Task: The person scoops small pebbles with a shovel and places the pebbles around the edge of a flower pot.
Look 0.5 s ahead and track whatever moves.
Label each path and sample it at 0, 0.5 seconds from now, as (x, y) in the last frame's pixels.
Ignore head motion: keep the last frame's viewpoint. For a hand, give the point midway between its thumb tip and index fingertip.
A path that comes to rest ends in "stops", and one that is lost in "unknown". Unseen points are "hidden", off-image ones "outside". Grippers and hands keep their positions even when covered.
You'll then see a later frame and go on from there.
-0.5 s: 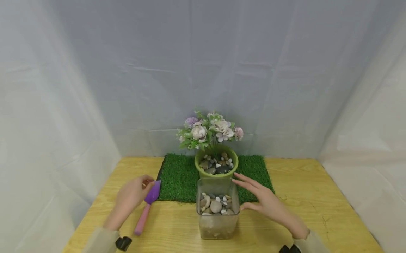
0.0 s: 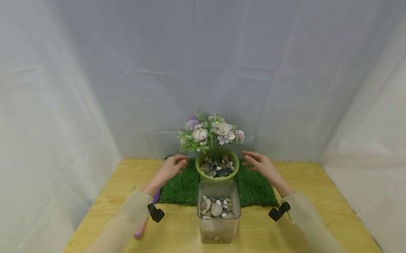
left hand: (183, 159) (192, 159)

